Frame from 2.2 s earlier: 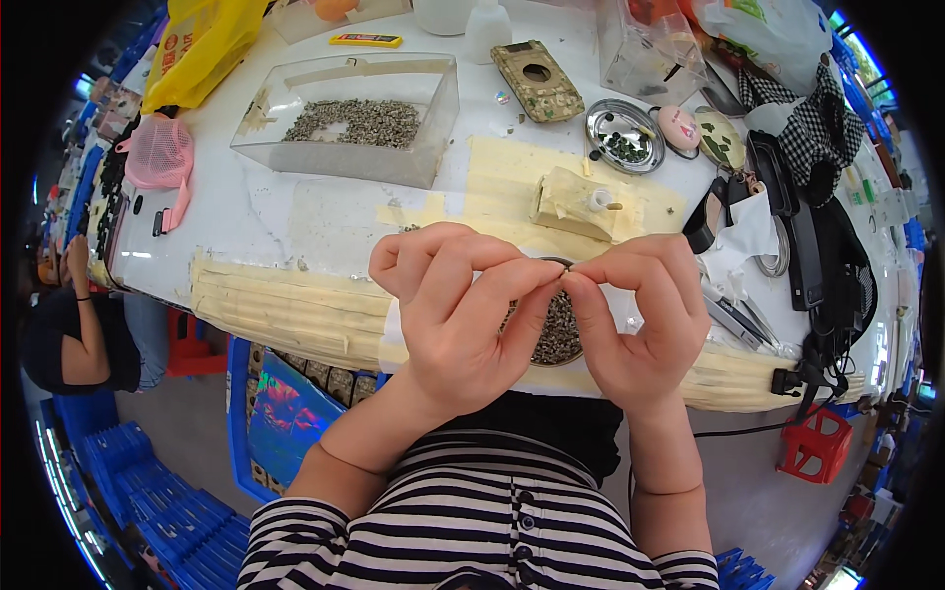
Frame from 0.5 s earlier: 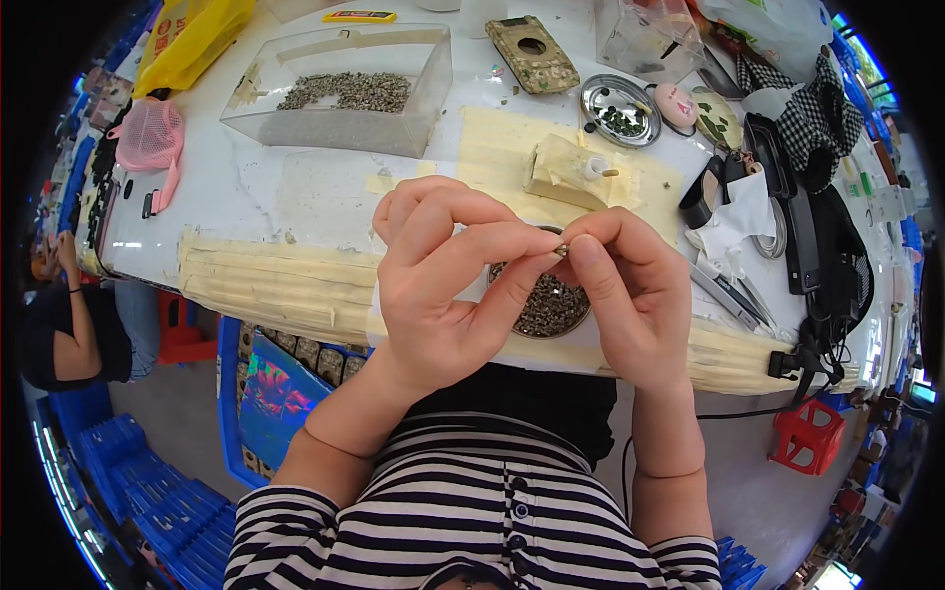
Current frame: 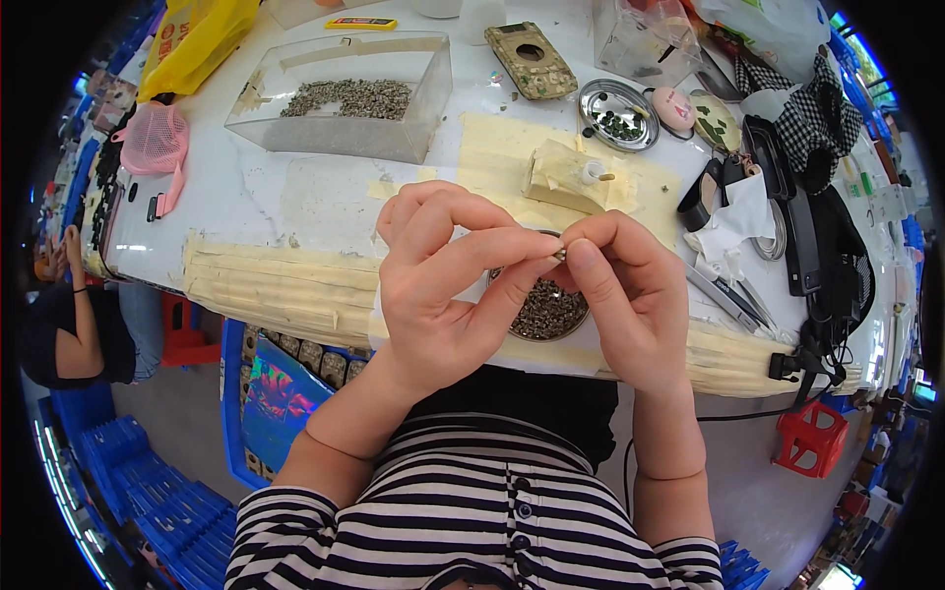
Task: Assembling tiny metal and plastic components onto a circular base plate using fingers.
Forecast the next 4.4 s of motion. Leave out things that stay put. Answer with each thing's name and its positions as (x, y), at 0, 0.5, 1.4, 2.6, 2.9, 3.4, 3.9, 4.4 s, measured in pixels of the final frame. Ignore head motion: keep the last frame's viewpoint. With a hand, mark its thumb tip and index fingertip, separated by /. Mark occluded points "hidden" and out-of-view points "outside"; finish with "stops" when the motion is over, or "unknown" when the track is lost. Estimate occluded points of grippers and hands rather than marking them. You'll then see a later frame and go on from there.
tiny metal component: (561, 254) (562, 250) (563, 254) (554, 246) (552, 253) (515, 277) (520, 289) (432, 214)
left hand: (537, 263)/(543, 247) (532, 254)/(540, 240) (535, 260)/(541, 243) (526, 253)/(529, 238) (525, 262)/(529, 248) (494, 288)/(500, 274) (492, 297)/(502, 280) (438, 225)/(428, 221)
right hand: (571, 244)/(555, 261) (573, 243)/(563, 253) (573, 242)/(558, 258) (558, 257)/(566, 241) (568, 249)/(572, 238) (572, 250)/(574, 245) stops

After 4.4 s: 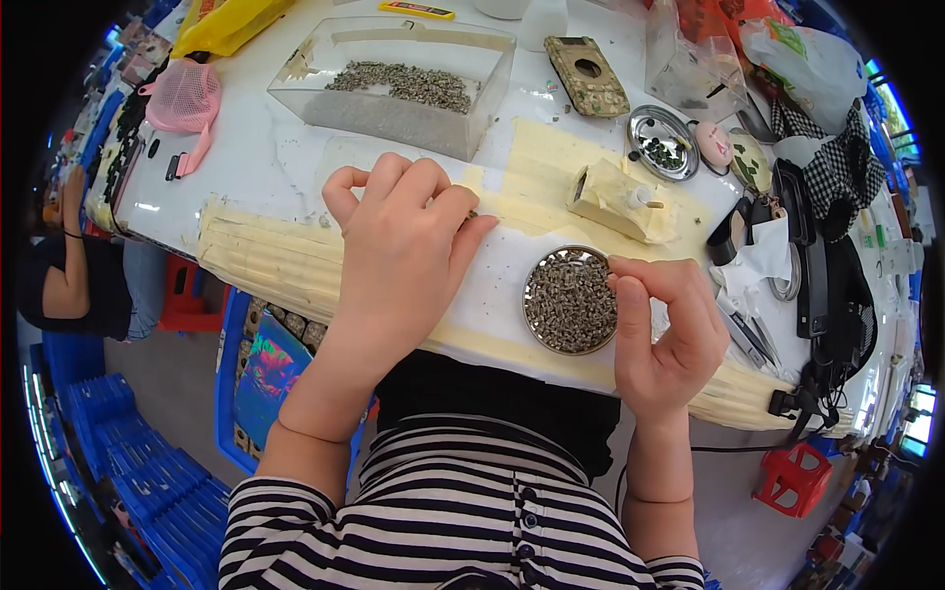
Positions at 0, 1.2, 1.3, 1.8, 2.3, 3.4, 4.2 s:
left hand: (477, 226)/(468, 219) (575, 299)/(590, 277) (578, 303)/(589, 277) (575, 302)/(591, 278) (572, 298)/(586, 275) (576, 305)/(582, 283) (569, 304)/(585, 286)
right hand: (613, 273)/(619, 268) (604, 280)/(593, 280) (604, 281)/(591, 282) (606, 283)/(590, 286) (603, 284)/(603, 287) (607, 288)/(599, 300) (605, 288)/(597, 297)

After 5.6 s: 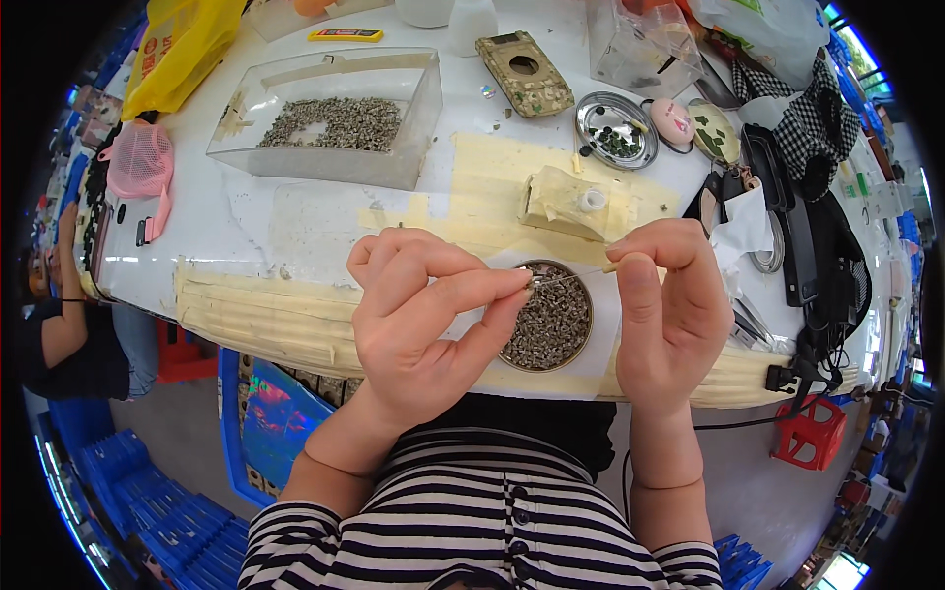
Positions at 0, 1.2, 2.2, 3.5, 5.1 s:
glue needle with wooden handle: (610, 267) (659, 216) (557, 290) (639, 237) (612, 260)
right hand: (606, 255)/(618, 261) (654, 212)/(668, 221) (541, 305)/(552, 286) (633, 231)/(644, 225) (605, 255)/(613, 254)

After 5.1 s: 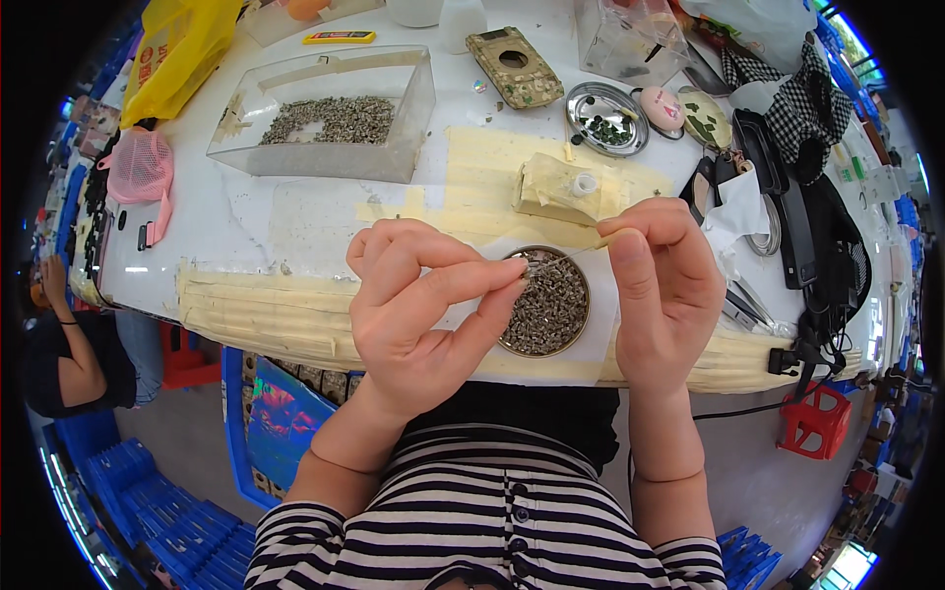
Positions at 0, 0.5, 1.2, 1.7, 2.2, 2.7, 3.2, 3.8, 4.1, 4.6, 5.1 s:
tiny metal component: (527, 273) (525, 275) (526, 284) (529, 285) (531, 286) (538, 295) (523, 280) (538, 291) (523, 281) (533, 287) (532, 292)
glue needle with wooden handle: (604, 240) (625, 172) (600, 189) stops
left hand: (505, 285)/(514, 267) (495, 286)/(504, 268) (507, 299)/(519, 278) (517, 322)/(531, 299) (506, 296)/(518, 280) (503, 301)/(520, 286) (506, 291)/(513, 274) (511, 301)/(521, 290) (507, 294)/(510, 281) (508, 300)/(519, 286) (507, 299)/(517, 285)
right hand: (597, 236)/(605, 236) (627, 175)/(642, 172) (519, 286)/(530, 287) (536, 311)/(544, 308) (525, 297)/(549, 283) (532, 308)/(528, 284) (527, 303)/(528, 273) (537, 303)/(538, 281) (527, 307)/(527, 271) (535, 302)/(534, 279) (524, 305)/(536, 277)

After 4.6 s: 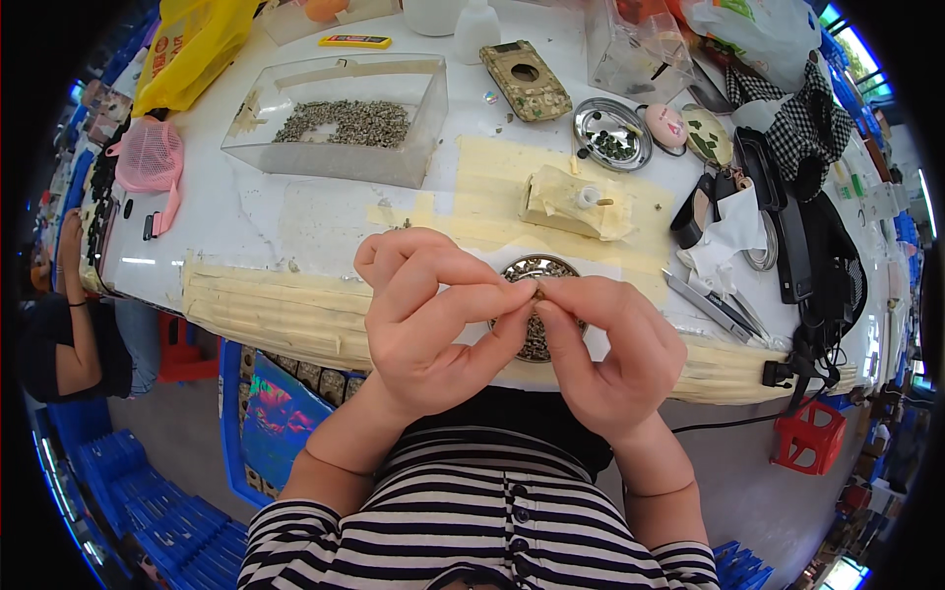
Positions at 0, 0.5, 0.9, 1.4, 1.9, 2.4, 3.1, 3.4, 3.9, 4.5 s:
right hand: (539, 308)/(539, 285) (528, 311)/(541, 284) (542, 303)/(544, 297) (557, 291)/(528, 300) (541, 313)/(544, 282) (544, 318)/(535, 280) (540, 309)/(545, 280) stops

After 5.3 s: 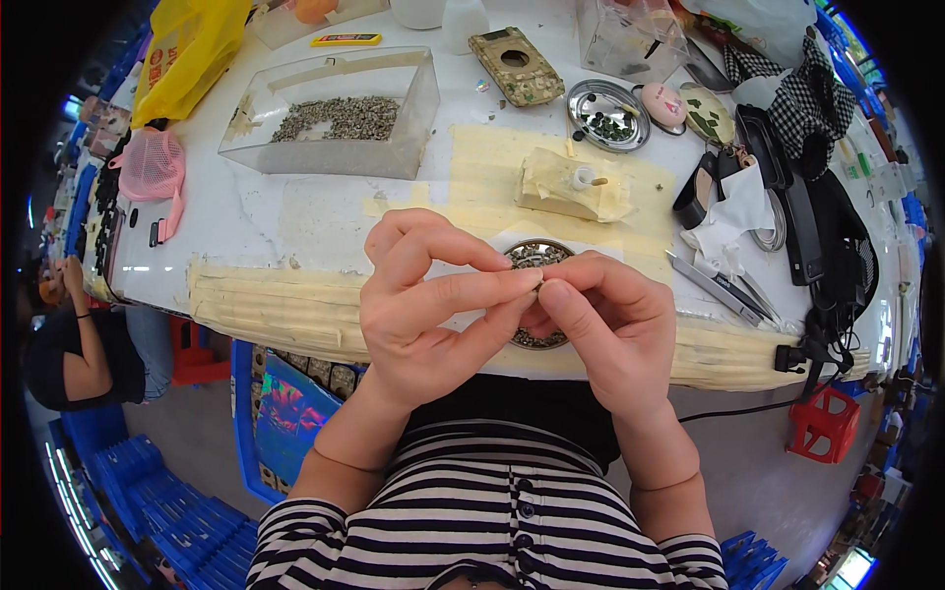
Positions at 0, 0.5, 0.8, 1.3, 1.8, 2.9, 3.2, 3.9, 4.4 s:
tiny metal component: (539, 286) (556, 299) (562, 308) (574, 306) (588, 298) (581, 286) (572, 288) (562, 290) (553, 286)
left hand: (519, 299)/(531, 274) (528, 309)/(547, 288) (537, 318)/(554, 300) (543, 317)/(560, 306) (561, 313)/(577, 304) (546, 298)/(560, 286) (541, 300)/(551, 290) (534, 301)/(539, 289) (523, 302)/(532, 287)
right hand: (542, 297)/(530, 274) (563, 303)/(555, 292) (571, 311)/(562, 309) (589, 324)/(591, 302) (596, 325)/(596, 294) (577, 302)/(590, 278) (568, 308)/(573, 276) (567, 301)/(555, 281) (548, 304)/(559, 276)

